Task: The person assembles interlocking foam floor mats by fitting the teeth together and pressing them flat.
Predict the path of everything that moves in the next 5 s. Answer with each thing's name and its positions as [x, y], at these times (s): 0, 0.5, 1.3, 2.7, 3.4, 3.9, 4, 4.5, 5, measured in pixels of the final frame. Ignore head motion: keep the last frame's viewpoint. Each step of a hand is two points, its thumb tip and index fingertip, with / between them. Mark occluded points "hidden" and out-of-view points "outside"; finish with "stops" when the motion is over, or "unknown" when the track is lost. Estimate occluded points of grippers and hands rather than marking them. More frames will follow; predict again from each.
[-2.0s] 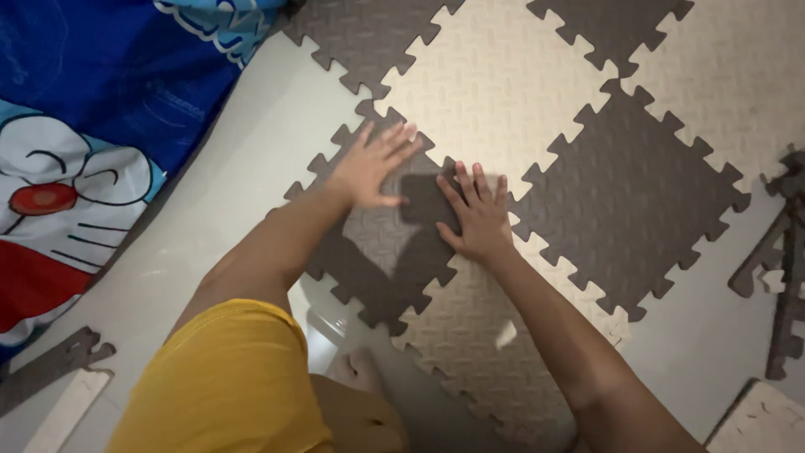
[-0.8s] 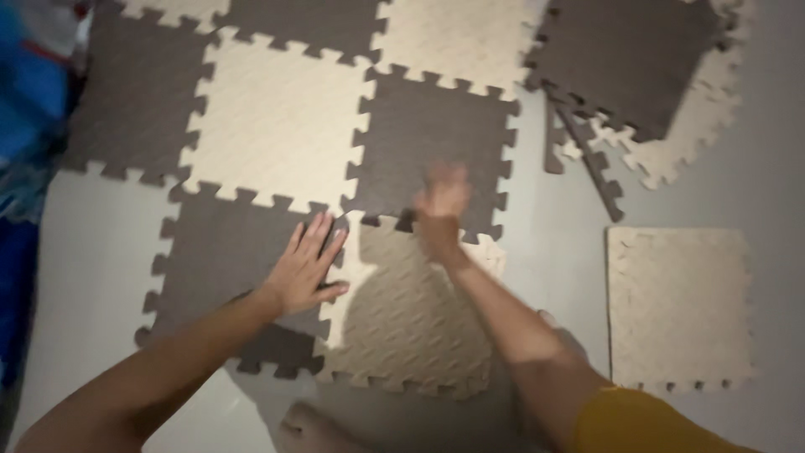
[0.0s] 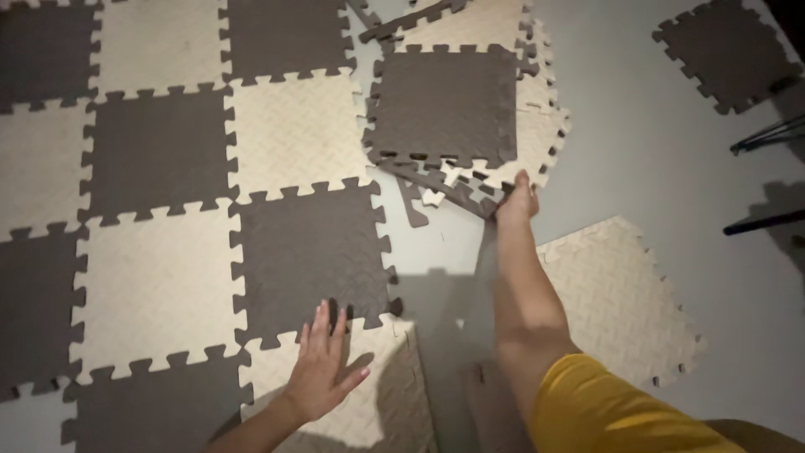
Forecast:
cream foam mat tile: [535, 128] [547, 70] [101, 383] outside outside [24, 445] [27, 442] [12, 443] outside
left hand: [369, 364]/[339, 306] [346, 287]/[296, 235] [76, 447]/[66, 449] outside outside outside outside outside [57, 426]/[23, 442]
right hand: [525, 170]/[527, 176] [583, 52]/[600, 59] [239, 270]/[234, 266] [119, 421]/[133, 377] [89, 430]/[92, 399] [136, 351]/[151, 315] [125, 347]/[139, 308] [114, 350]/[115, 317] [130, 358]/[140, 326]

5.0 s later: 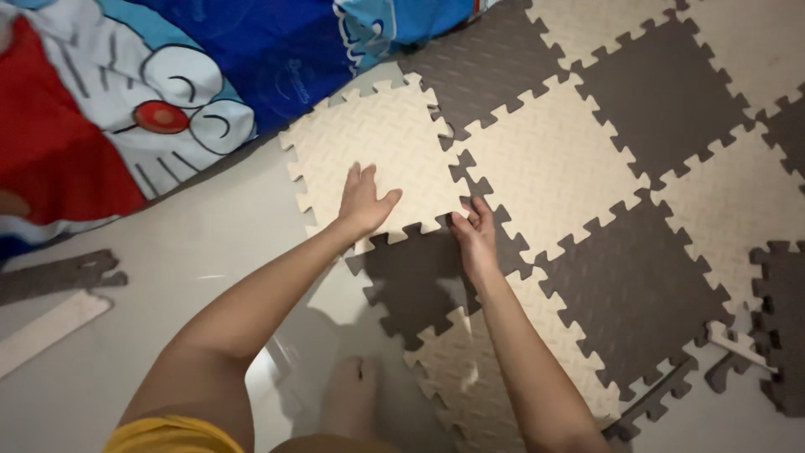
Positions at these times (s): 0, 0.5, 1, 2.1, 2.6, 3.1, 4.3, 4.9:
cream foam mat tile: [372, 161] [365, 187] [379, 200] [400, 189] [398, 195] [399, 192] [384, 179] [386, 175]
left hand: [399, 193]/[371, 167] [385, 218]/[362, 212] [346, 129]/[349, 139] [355, 124]/[371, 109] [356, 136]/[374, 119] [356, 144]/[375, 130] [448, 209]/[465, 184] [440, 210]/[459, 181]
right hand: [460, 214]/[475, 199] [422, 219]/[426, 208] [423, 229]/[439, 226] [442, 214]/[442, 216] [434, 207]/[437, 223] [436, 204]/[439, 234] [444, 237]/[464, 206] [435, 249]/[450, 219]

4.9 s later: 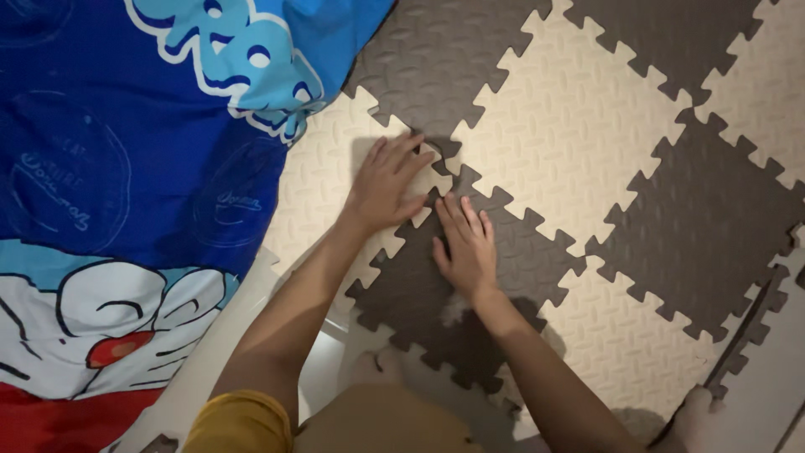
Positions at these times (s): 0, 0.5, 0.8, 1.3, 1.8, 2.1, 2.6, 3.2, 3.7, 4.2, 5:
cream foam mat tile: [340, 186] [335, 189] [333, 183] [333, 184] [389, 194] [473, 149] [400, 200] [367, 206] [348, 193] [351, 195] [327, 181]
left hand: [426, 198]/[433, 153] [378, 155]/[390, 130] [414, 203]/[406, 137] [415, 160]/[407, 142] [436, 184]/[418, 155] [484, 30]/[406, 48] [333, 137]/[298, 143] [250, 130]/[268, 104] [240, 120]/[262, 83] [297, 145]/[298, 130] [416, 183]/[417, 145]
right hand: [438, 240]/[441, 201] [482, 167]/[475, 125] [409, 214]/[416, 173] [394, 222]/[391, 176] [418, 276]/[430, 231] [530, 235]/[492, 220] [462, 231]/[488, 209] [412, 252]/[434, 246] [382, 235]/[403, 234] [383, 231]/[400, 231] [418, 187]/[428, 175]

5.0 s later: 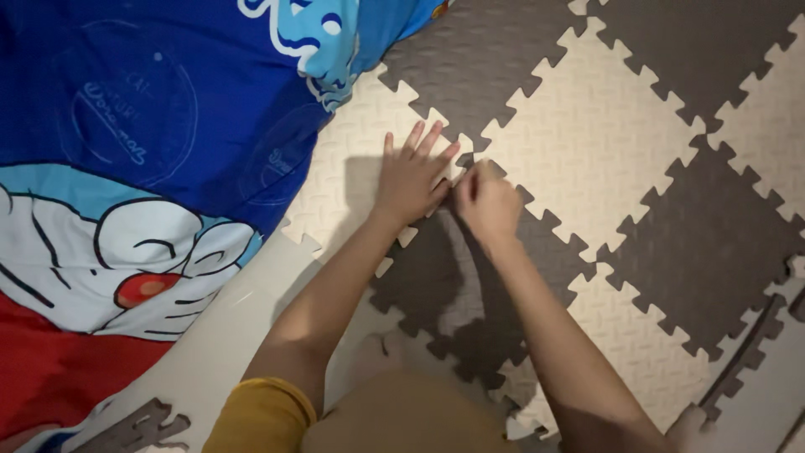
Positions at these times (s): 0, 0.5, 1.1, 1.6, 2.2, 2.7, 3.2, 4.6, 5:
left hand: [449, 182]/[455, 144] [436, 147]/[414, 90] [425, 233]/[429, 180] [421, 266]/[416, 206] [413, 306]/[424, 228] [405, 306]/[437, 226] [507, 208]/[524, 144] [645, 321]/[647, 241] [661, 333]/[654, 249]
right hand: [453, 185]/[462, 175] [435, 185]/[461, 136] [429, 207]/[450, 137] [422, 208]/[430, 157] [448, 185]/[463, 134] [452, 179]/[469, 130] [601, 217]/[642, 194] [762, 351]/[756, 323] outside

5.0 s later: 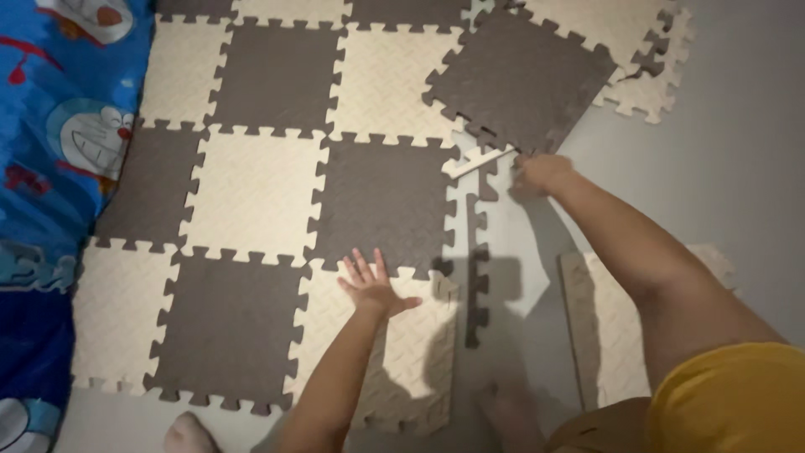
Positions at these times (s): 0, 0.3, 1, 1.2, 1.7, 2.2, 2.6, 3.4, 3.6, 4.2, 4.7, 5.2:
dark brown foam mat tile: [521, 81] [520, 86] [477, 145] [426, 233] [350, 297] [287, 397] outside outside outside outside stops
dark brown foam edge strip: hidden hidden hidden hidden [354, 230] [431, 209] [401, 269] stops
left hand: [422, 303]/[374, 250] [423, 309]/[372, 256] [355, 239]/[374, 245] [352, 263]/[340, 266] [320, 333]/[301, 338] outside outside outside outside outside outside outside
right hand: [513, 193]/[518, 167] [542, 143]/[585, 132] [535, 190]/[526, 172] [518, 234]/[510, 224] [393, 237]/[386, 220] [431, 210]/[435, 198] [331, 367]/[314, 352] [378, 414]/[358, 403] [384, 430]/[354, 433] outside outside/[283, 439] outside

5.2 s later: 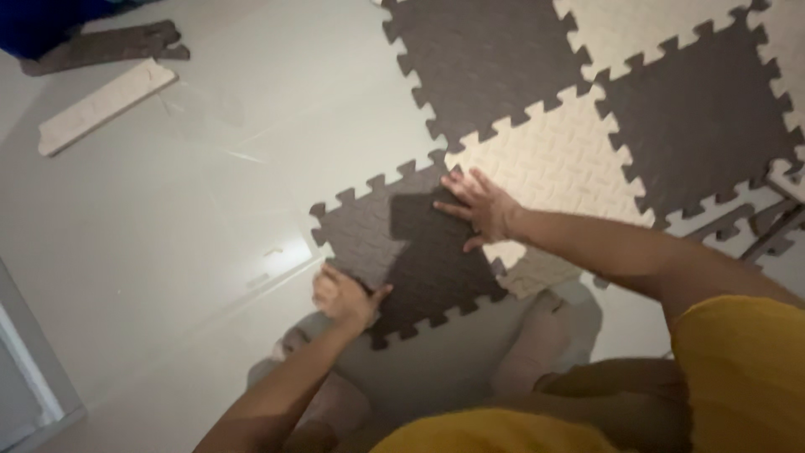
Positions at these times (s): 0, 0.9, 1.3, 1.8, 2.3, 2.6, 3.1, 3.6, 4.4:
dark brown foam mat tile: [407, 249] [514, 271] stops
cream foam tile with border strips: [699, 386] [699, 386] [699, 386] [699, 386] [699, 386] [699, 386] [679, 364] outside [639, 173]
left hand: [389, 286]/[322, 263] [441, 362]/[442, 331] [328, 399]/[326, 356] [237, 348]/[226, 330] [405, 255]/[389, 244] [553, 230]/[533, 220] [678, 237]/[666, 237] outside [602, 143]/[571, 154]
right hand: [465, 249]/[439, 201] [535, 345]/[514, 290] [649, 442]/[674, 359] outside outside [727, 433]/outside [736, 407]/[742, 432] outside [751, 192]/[744, 180]

